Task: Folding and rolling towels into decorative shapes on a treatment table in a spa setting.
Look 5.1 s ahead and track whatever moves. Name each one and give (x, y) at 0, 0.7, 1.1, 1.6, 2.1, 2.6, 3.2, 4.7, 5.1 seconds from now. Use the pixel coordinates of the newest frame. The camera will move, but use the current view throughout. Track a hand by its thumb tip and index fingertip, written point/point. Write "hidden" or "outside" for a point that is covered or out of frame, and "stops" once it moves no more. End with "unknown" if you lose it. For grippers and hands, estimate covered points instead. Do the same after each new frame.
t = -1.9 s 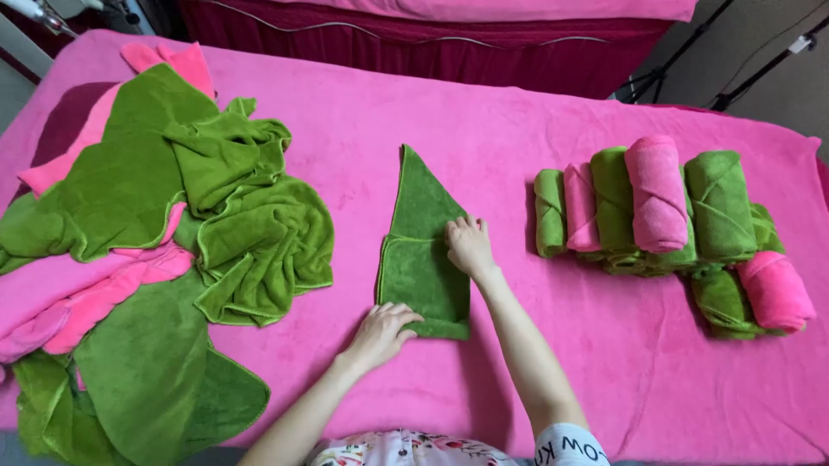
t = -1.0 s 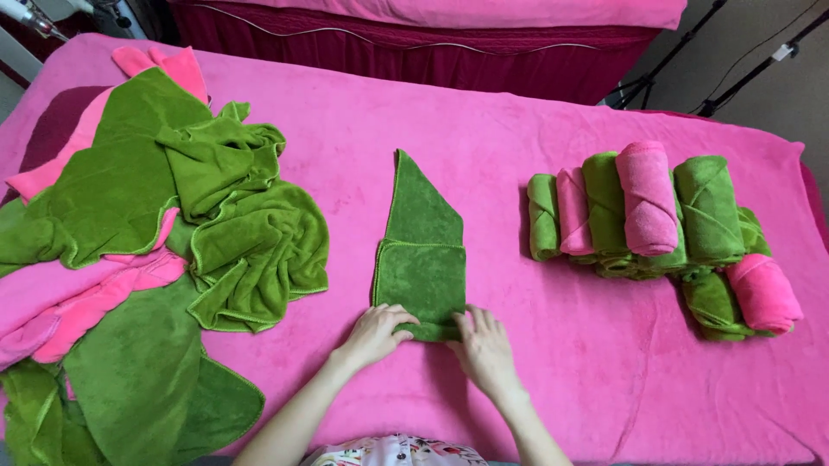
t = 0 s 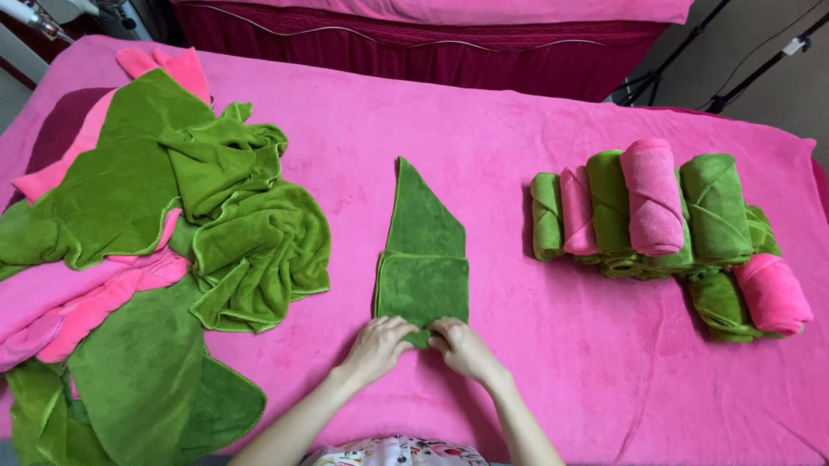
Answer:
green towel: (424, 269) (423, 277) (421, 278) (421, 274) (423, 270) (420, 265) (423, 274) (423, 277) (420, 290)
left hand: (412, 345)/(416, 331) (424, 338)/(432, 305) (388, 275)/(386, 235) (402, 348)/(420, 336) (417, 327)/(421, 312) (422, 340)/(428, 309) (411, 336)/(431, 312) (420, 336)/(427, 319) (415, 350)/(426, 329)
right hand: (430, 341)/(429, 335) (425, 355)/(427, 345) (423, 356)/(426, 341) (423, 354)/(425, 334) (431, 332)/(428, 316) (431, 323)/(432, 314) (458, 273)/(463, 269) (439, 345)/(435, 323) (438, 358)/(437, 332)

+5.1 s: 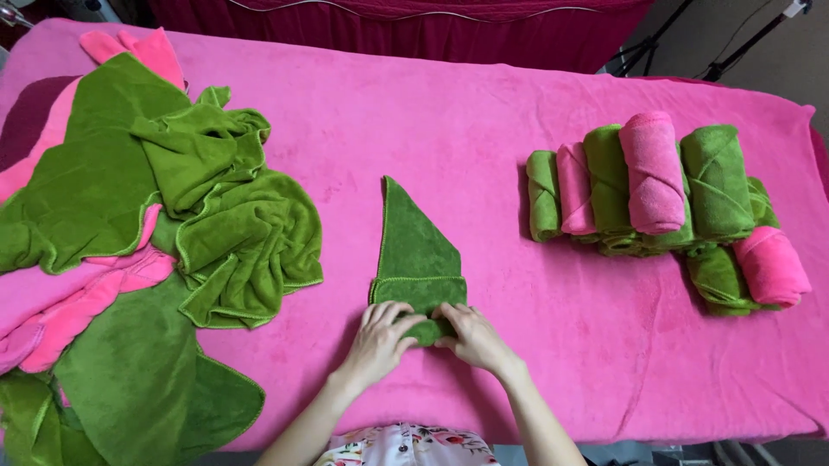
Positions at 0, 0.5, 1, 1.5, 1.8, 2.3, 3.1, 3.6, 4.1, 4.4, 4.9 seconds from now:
left hand: (414, 339)/(424, 317) (415, 334)/(428, 314) (403, 285)/(405, 274) (408, 324)/(425, 297) (406, 323)/(427, 295) (411, 318)/(424, 290) (370, 279)/(368, 254) (408, 334)/(416, 312) (409, 285)/(410, 264) (399, 300)/(402, 282) (395, 275)/(403, 263)
right hand: (438, 345)/(435, 319) (435, 341)/(433, 301) (430, 322)/(430, 293) (428, 314)/(430, 295) (444, 277)/(445, 273) (420, 326)/(429, 289) (429, 346)/(429, 313) (429, 345)/(432, 309) (415, 329)/(415, 297) (420, 314)/(420, 287) (413, 303)/(413, 263)

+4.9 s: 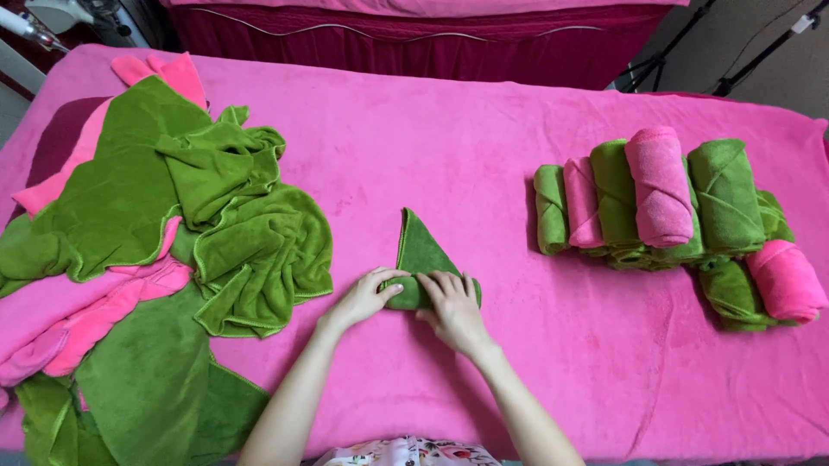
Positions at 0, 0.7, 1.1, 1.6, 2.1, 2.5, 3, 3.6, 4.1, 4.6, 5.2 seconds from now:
green towel: (421, 274) (424, 285) (423, 285) (421, 281) (422, 283) (420, 282) (413, 274) (418, 259) (432, 250) (431, 241) (444, 236)
left hand: (402, 288)/(410, 276) (402, 272)/(395, 273) (397, 275)/(390, 273) (406, 226)/(392, 226) (423, 251)/(425, 230) (386, 219)/(375, 184) (396, 256)/(407, 253) (404, 243)/(403, 229) (408, 225)/(402, 232) (396, 205)/(388, 215) (426, 208)/(422, 211)
right hand: (419, 316)/(419, 276) (423, 327)/(420, 293) (422, 326)/(421, 293) (422, 322)/(422, 289) (419, 318)/(422, 282) (420, 318)/(424, 280) (421, 294)/(425, 267) (429, 249)/(428, 245) (406, 279)/(412, 236) (406, 259)/(413, 223) (409, 253)/(415, 216)

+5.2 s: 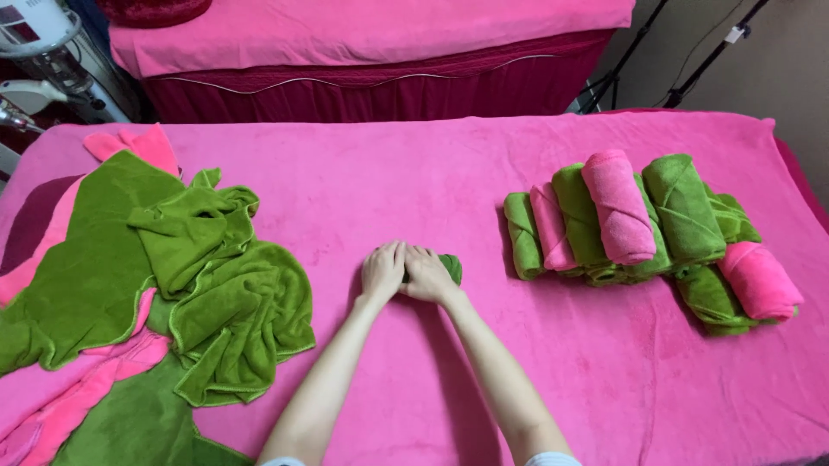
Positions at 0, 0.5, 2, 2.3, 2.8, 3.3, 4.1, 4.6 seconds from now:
green towel: (425, 268) (423, 265) (407, 288) (389, 357) (396, 418) (391, 413) (405, 404) (400, 419)
left hand: (403, 243)/(401, 246) (386, 241)/(388, 251) (382, 286)/(379, 293) (358, 322)/(359, 305) (390, 359)/(404, 332) (399, 313)/(421, 321) (421, 387)/(415, 354) (418, 375)/(417, 359)
right hand: (391, 289)/(394, 252) (440, 269)/(443, 245) (423, 297)/(434, 279) (407, 384)/(424, 356) (410, 373)/(402, 343) (409, 351)/(409, 346) (416, 358)/(421, 358) (419, 360)/(426, 358)

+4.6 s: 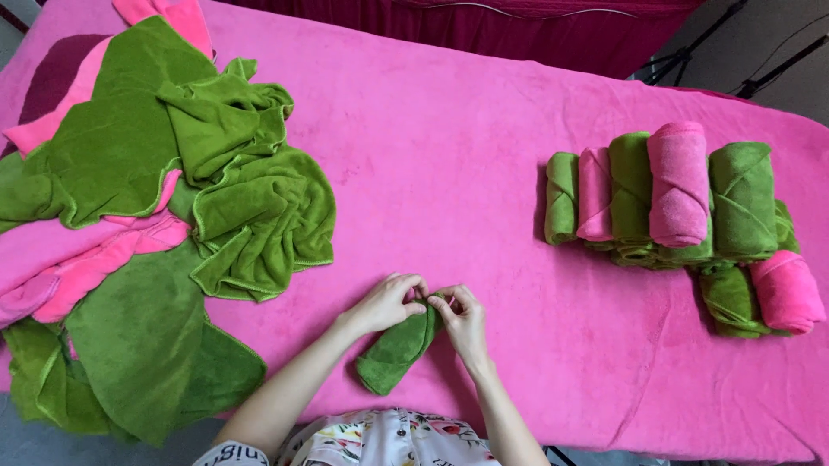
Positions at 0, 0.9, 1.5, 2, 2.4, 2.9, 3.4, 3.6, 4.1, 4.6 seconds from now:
green towel: (398, 348) (399, 349) (395, 347) (394, 348) (397, 348) (403, 346) (411, 347) (411, 343) (413, 337) (414, 336)
left hand: (423, 312)/(424, 297) (428, 315)/(430, 307) (425, 310)/(422, 306) (419, 302)/(420, 302) (415, 296)/(423, 301) (433, 332)/(426, 299) (439, 341)/(433, 300) (435, 345)/(425, 295) (432, 347)/(419, 297) (432, 354)/(421, 300)
right hand: (427, 298)/(433, 298) (430, 304)/(434, 304) (432, 304)/(433, 299) (422, 319)/(426, 300) (428, 313)/(436, 312) (433, 312)/(434, 317) (434, 320)/(437, 325) (435, 303)/(438, 319) (428, 315)/(436, 315) (425, 312)/(427, 325)

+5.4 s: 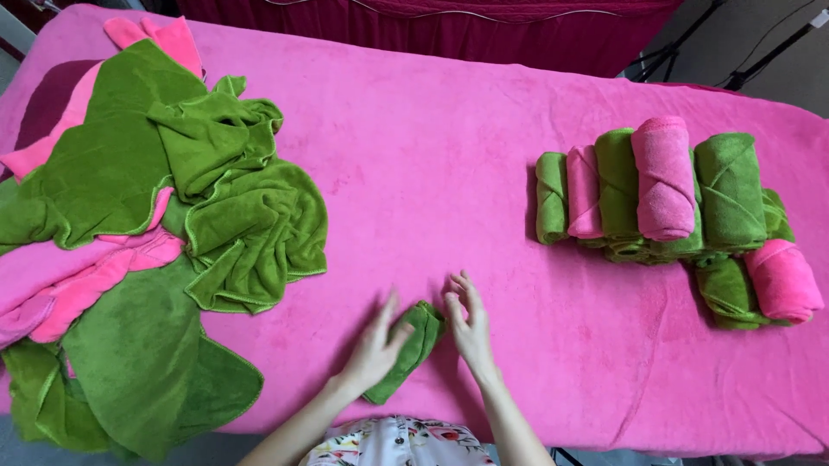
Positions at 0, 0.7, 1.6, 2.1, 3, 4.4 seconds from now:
green towel: (405, 351) (401, 304) (395, 280) (419, 320) (413, 307) (381, 375)
left hand: (411, 333)/(394, 291) (388, 327)/(369, 279) (355, 279)/(367, 288) (376, 308)/(373, 261) (411, 320)/(401, 310) (388, 300)/(427, 344)
right hand: (446, 298)/(447, 278) (445, 283)/(439, 285) (485, 265)/(453, 245) (404, 319)/(452, 259) (397, 325)/(444, 277) (420, 313)/(418, 316)

